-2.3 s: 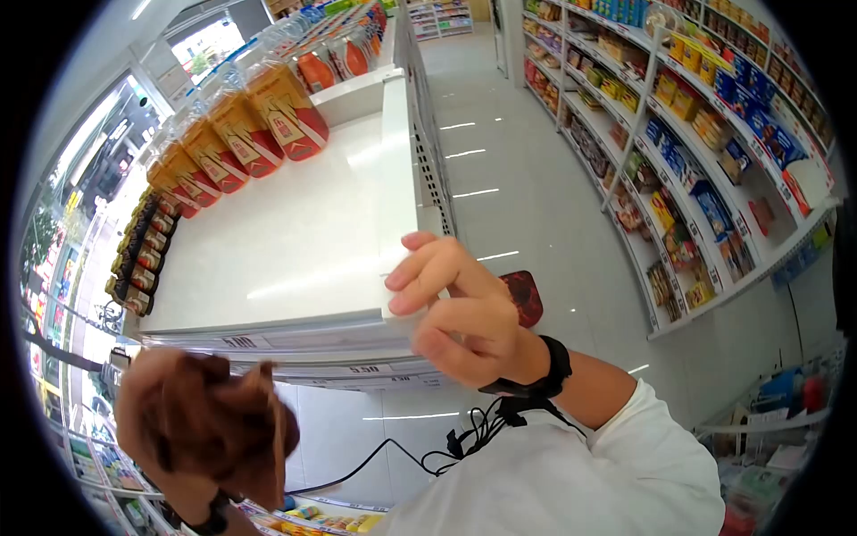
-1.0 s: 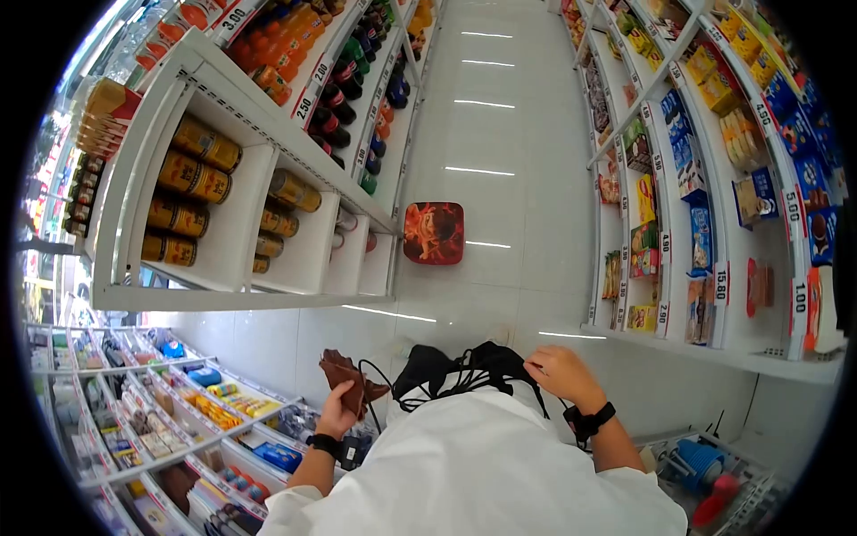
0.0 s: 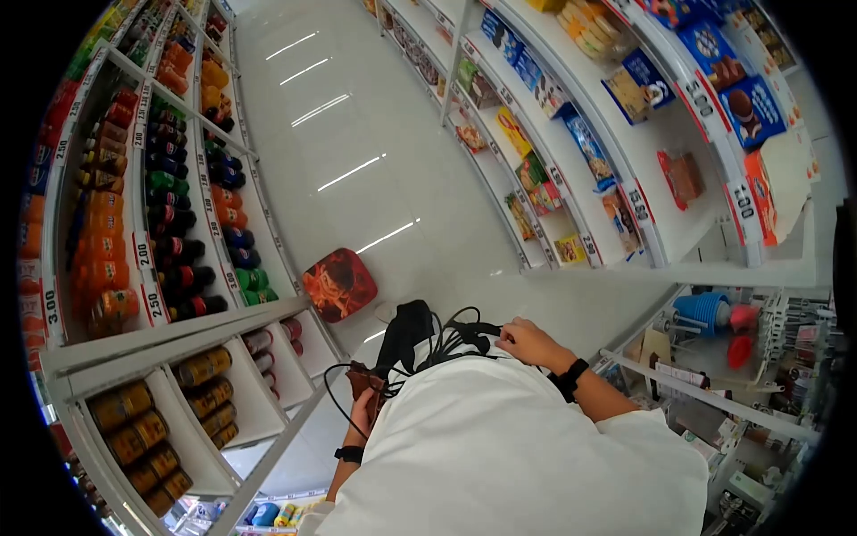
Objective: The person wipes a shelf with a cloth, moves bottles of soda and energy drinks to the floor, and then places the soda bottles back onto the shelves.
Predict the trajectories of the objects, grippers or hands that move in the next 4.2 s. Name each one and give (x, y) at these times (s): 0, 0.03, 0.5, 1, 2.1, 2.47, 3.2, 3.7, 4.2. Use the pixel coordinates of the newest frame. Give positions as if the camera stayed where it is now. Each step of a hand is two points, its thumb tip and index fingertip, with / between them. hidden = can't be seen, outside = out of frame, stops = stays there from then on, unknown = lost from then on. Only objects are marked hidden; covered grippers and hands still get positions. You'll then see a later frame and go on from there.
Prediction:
brown cloth: (366, 385) (364, 380) (326, 365) (353, 323) (364, 320) (344, 319) (373, 276) (392, 255) (338, 273)
red stool with printed seat: (339, 285) (339, 285) (339, 285) (339, 285) (339, 285) (339, 285) (351, 263) (380, 236) (362, 241)
left hand: (369, 387)/(374, 380) (367, 383)/(372, 376) (332, 363)/(339, 358) (354, 312)/(362, 310) (362, 323)/(363, 319) (337, 319)/(341, 320) (367, 276)/(369, 280) (388, 250)/(397, 261) (334, 272)/(338, 277)
right hand: (498, 345)/(506, 337) (494, 339)/(503, 329) (420, 276)/(457, 273) (368, 174)/(388, 170) (289, 198)/(292, 197) (322, 260)/(322, 256) (332, 252)/(331, 241) (366, 211)/(372, 208) (315, 228)/(316, 229)

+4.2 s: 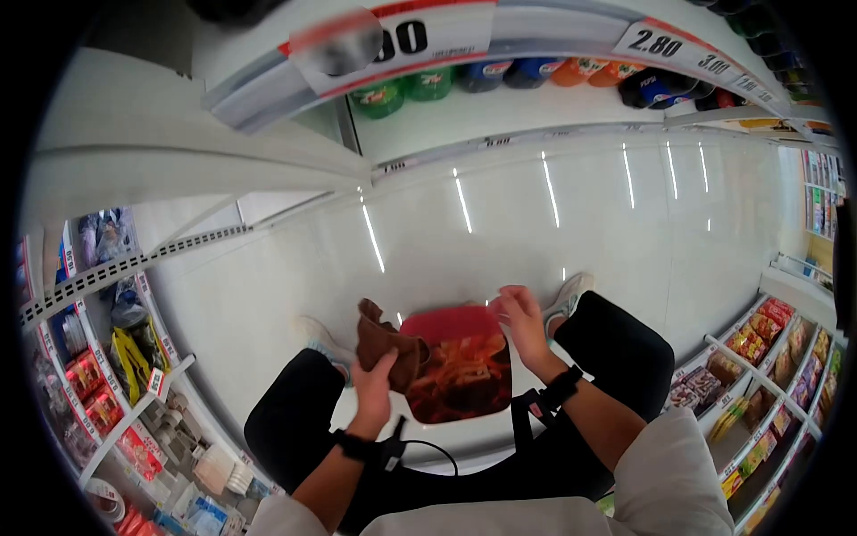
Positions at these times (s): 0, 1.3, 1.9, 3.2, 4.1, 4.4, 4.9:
brown cloth: (388, 348) (440, 307) (473, 510) (264, 332) (281, 333) (296, 334) (323, 332)
left hand: (392, 346)/(383, 334) (455, 308)/(433, 273) outside/(481, 501) (257, 361)/(254, 281) (276, 362)/(274, 284) (293, 362)/(283, 284) (331, 361)/(316, 293)
right hand: (507, 295)/(504, 291) (545, 353)/(531, 345) (663, 476)/(661, 450) unknown

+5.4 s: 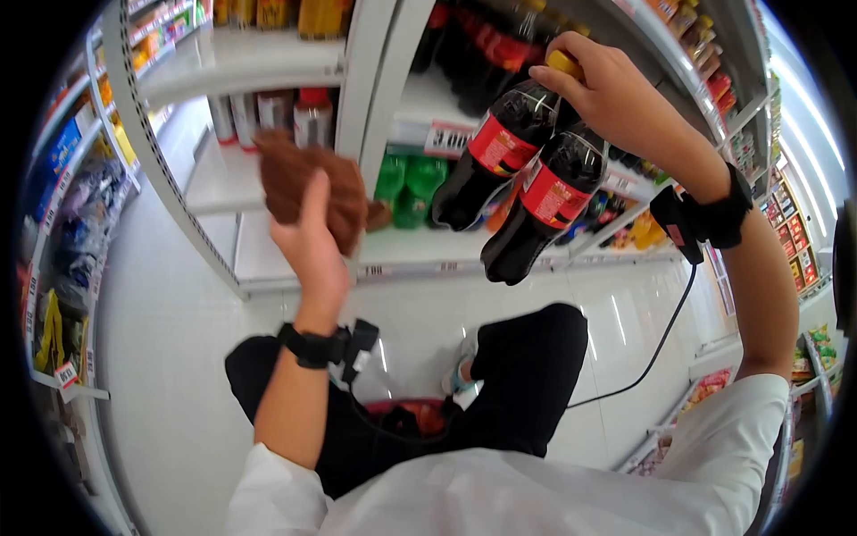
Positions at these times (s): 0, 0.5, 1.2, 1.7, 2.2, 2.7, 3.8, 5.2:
brown cloth: (315, 192) (286, 216) (333, 146) (336, 169) (320, 183) (417, 280) (418, 244) (418, 244)
yellow-capped cola bottle: (549, 204) (438, 322) (399, 309) (379, 302) (380, 298) hidden (390, 293) (390, 293)
yellow-capped cola bottle: (498, 150) (403, 311) (374, 298) (360, 292) (358, 290) hidden (365, 288) (365, 288)
left hand: (317, 172)/(300, 158) (230, 191)/(240, 177) (240, 171)/(256, 176) (264, 157)/(271, 154) (267, 158)/(278, 150) (426, 240)/(407, 215) (400, 211)/(395, 205) (634, 90)/(613, 45)
right hand: (541, 74)/(558, 62) (416, 296)/(407, 284) (373, 287)/(364, 282) (374, 288)/(356, 274) (377, 287)/(357, 266) (411, 266)/(385, 248) (426, 263)/(427, 266) (540, 184)/(552, 170)

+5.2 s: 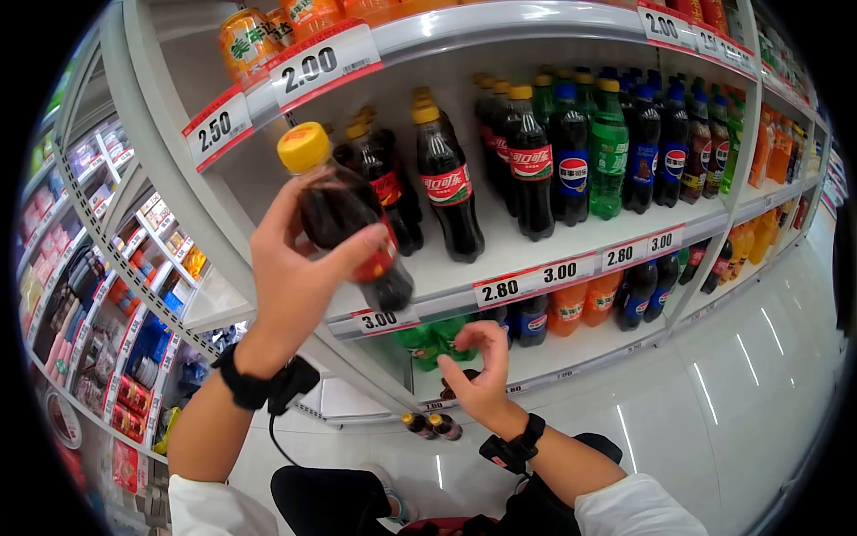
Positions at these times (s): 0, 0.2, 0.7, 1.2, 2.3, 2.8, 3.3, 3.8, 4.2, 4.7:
yellow-capped cola bottle: (354, 225) (426, 337) (471, 348) (486, 343) (451, 380) (439, 372) (440, 381) (427, 407) (409, 442) (444, 451)
yellow-capped cola bottle: (387, 192) (387, 192) (387, 192) (396, 192) (402, 449) (414, 446) stops
left hand: (379, 224)/(338, 176) (443, 341)/(417, 261) (382, 168)/(359, 154) (395, 152)/(369, 151) (408, 450)/(395, 435) (421, 445)/(407, 436) (421, 448)/(410, 440) (399, 432)/(394, 413) (407, 448)/(397, 431) (445, 449)/(435, 441)
right hand: (440, 354)/(463, 325) (416, 403)/(442, 324) (434, 374)/(456, 337) (449, 366)/(474, 331) (432, 398)/(446, 365) (420, 391)/(437, 356) (421, 400)/(438, 364) (425, 427)/(427, 389) (425, 452)/(420, 427) (463, 396)/(463, 389)

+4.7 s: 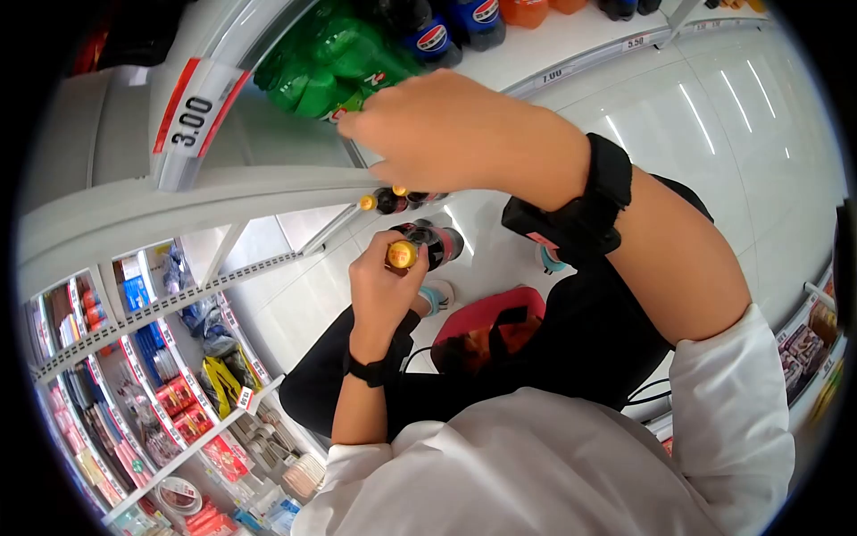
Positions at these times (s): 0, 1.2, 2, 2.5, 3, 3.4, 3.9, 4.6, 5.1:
yellow-capped cola bottle: (422, 248) hidden (433, 217) stops
left hand: (423, 244)/(402, 239) (413, 216)/(406, 212) unknown
right hand: (396, 152)/(390, 139) (364, 175)/(370, 156) (298, 179)/(308, 173) (294, 194)/(308, 188) (310, 187)/(322, 183) (315, 184)/(325, 180) (320, 182)/(329, 179) (293, 188)/(299, 186) (185, 130)/(197, 181)

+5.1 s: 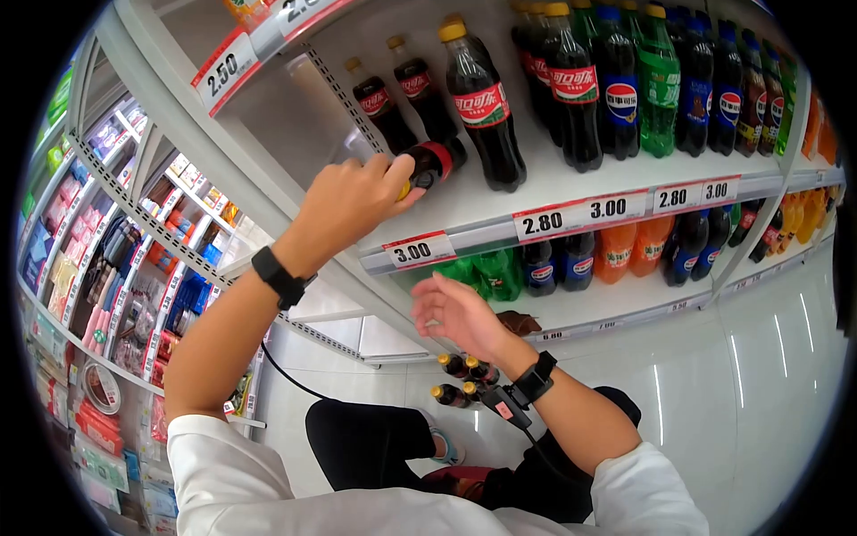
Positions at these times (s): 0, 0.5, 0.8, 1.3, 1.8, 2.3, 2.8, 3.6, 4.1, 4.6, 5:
yellow-capped cola bottle: (431, 163) (418, 204) (419, 210) (412, 214) (368, 331) (413, 423) (454, 435) (468, 410) (476, 398) (491, 367) (489, 363)
yellow-capped cola bottle: (366, 175) (367, 208) (368, 218) (361, 219) (312, 295) hidden hidden hidden hidden hidden hidden
left hand: (410, 190)/(387, 174) (395, 250)/(372, 244) (388, 264)/(375, 262) (381, 259)/(359, 258) (307, 376)/(264, 343) (389, 436)/(365, 414) (451, 440)/(436, 423) (447, 424)/(436, 408) (447, 433)/(450, 430) (453, 431)/(457, 427) (451, 427)/(453, 423)
right hand: (437, 272)/(417, 291) (442, 241)/(379, 263) (445, 224)/(366, 232) (442, 221)/(362, 231) (419, 353)/(315, 317) (396, 483)/(411, 480) (451, 444)/(452, 421) (468, 416)/(466, 404) (488, 397)/(484, 389) (502, 365)/(495, 361) (499, 360)/(490, 354)

